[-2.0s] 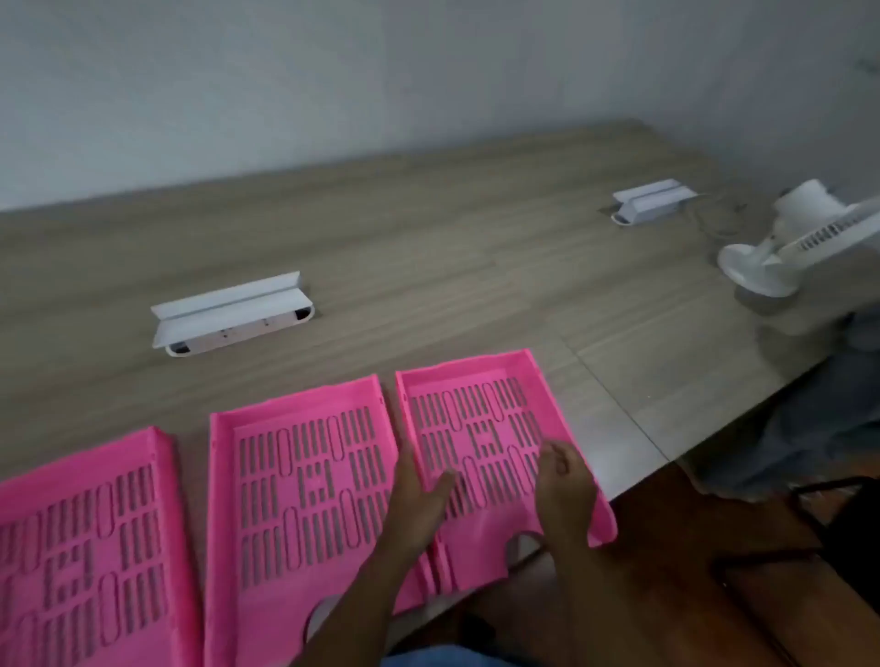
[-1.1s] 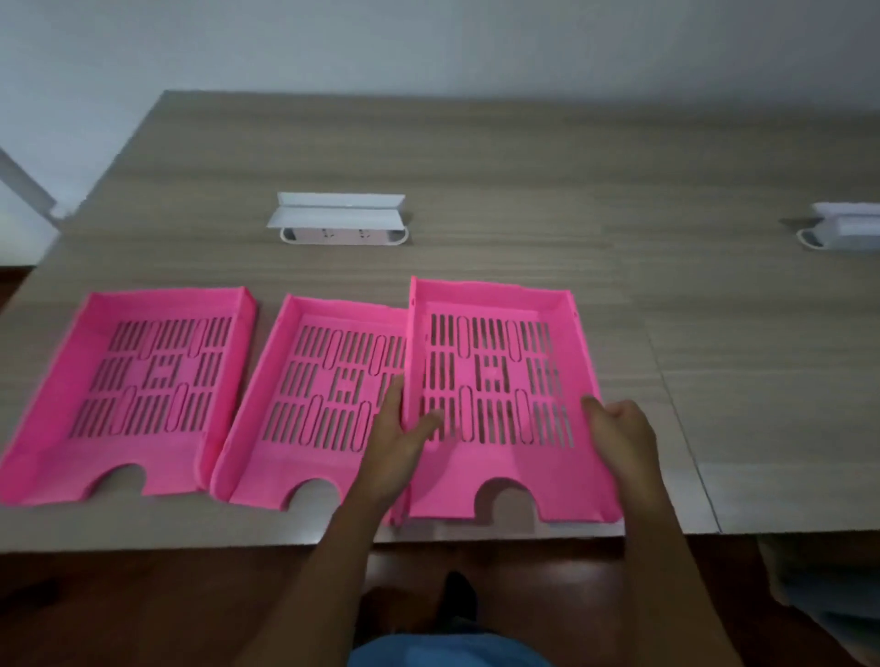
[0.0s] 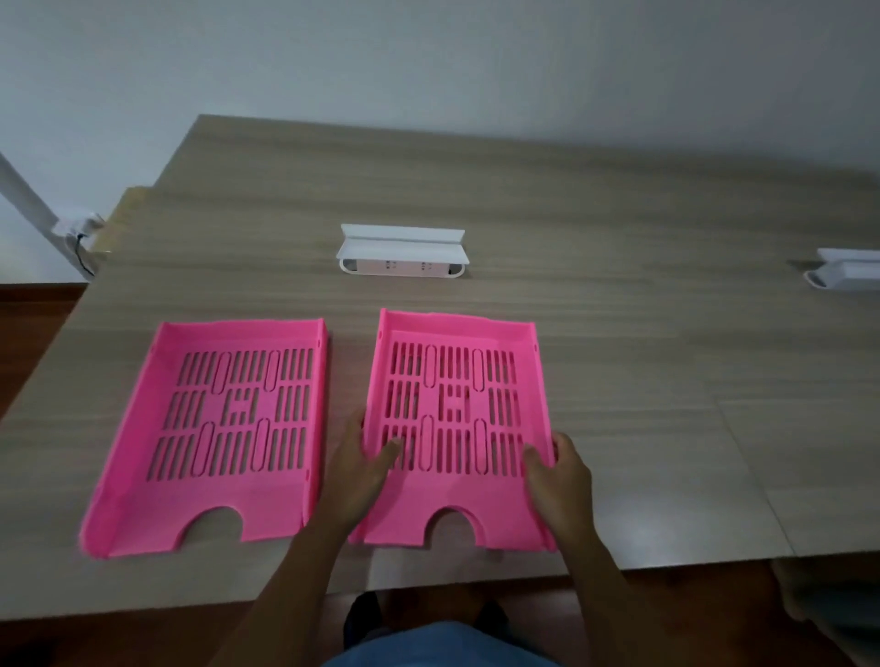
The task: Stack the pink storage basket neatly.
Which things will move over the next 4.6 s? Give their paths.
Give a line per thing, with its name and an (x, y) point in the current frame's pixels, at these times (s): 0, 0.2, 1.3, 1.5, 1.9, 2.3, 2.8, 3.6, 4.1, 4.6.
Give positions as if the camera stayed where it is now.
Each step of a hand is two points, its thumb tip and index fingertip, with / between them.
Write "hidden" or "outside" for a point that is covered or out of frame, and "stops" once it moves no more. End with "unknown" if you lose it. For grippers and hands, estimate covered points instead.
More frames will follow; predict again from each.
pink slotted plastic tray: (227, 426) (227, 426) (227, 426) (227, 426) (238, 427) (248, 377) (455, 386) (459, 406) (458, 407) (446, 416)
left hand: (406, 429)/(384, 402) (399, 425)/(381, 392) (275, 409)/(259, 374) (209, 417)/(196, 389) (140, 468)/(125, 455) (122, 416)/(95, 413) (382, 421)/(351, 395) (410, 429)/(376, 390) (392, 385)/(396, 397) (379, 418)/(385, 418)
right hand: (527, 443)/(530, 436) (532, 442)/(529, 434) (344, 397)/(364, 360) (286, 413)/(309, 378) (275, 454)/(292, 434) (318, 385)/(333, 343) (542, 416)/(538, 389) (548, 440)/(551, 416) (547, 425)/(540, 419) (549, 415)/(506, 431)

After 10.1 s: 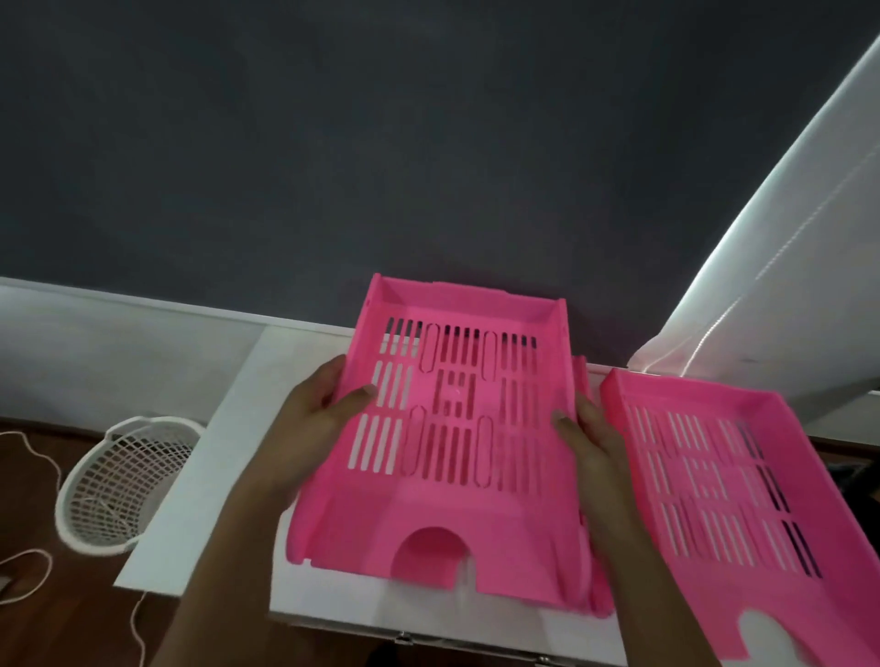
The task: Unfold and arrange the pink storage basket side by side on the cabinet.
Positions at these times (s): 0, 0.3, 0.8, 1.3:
pink slotted plastic tray: (448, 429) (298, 414) (277, 445) (273, 442)
left hand: (369, 393)/(384, 368) (195, 370)/(214, 360) (195, 405)/(206, 389) (407, 419)/(373, 378)
right hand: (549, 418)/(546, 380) (370, 399)/(389, 364) (335, 410)/(389, 390) (497, 409)/(517, 379)

